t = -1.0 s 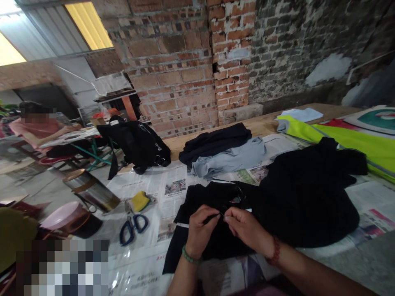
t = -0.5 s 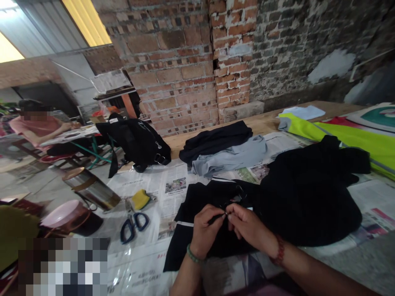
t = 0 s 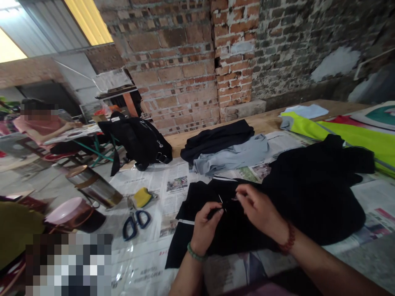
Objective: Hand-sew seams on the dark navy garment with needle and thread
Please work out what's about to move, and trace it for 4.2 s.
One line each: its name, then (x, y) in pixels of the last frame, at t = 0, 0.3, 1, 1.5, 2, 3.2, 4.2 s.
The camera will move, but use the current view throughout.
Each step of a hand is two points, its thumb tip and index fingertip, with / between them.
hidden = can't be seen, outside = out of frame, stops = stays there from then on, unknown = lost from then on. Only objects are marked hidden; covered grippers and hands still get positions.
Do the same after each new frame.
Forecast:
sewing needle with thread: (221, 201) (223, 200) (226, 206) (226, 206) (228, 200) (233, 182) (237, 163)
right hand: (238, 197)/(234, 193) (229, 199)/(223, 193) (231, 206)/(227, 209) (230, 204)/(228, 208) (231, 197)/(232, 200) (236, 174)/(237, 171) (240, 157)/(240, 156)

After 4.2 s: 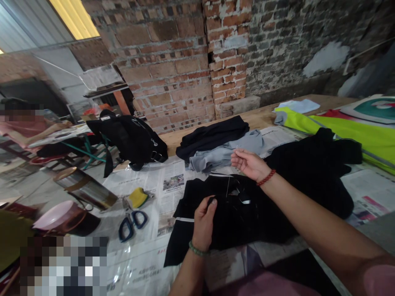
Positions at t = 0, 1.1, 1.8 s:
sewing needle with thread: (233, 160) (220, 200) (221, 201)
right hand: (236, 153)/(235, 152) (226, 202)/(220, 206) (225, 204)/(222, 210)

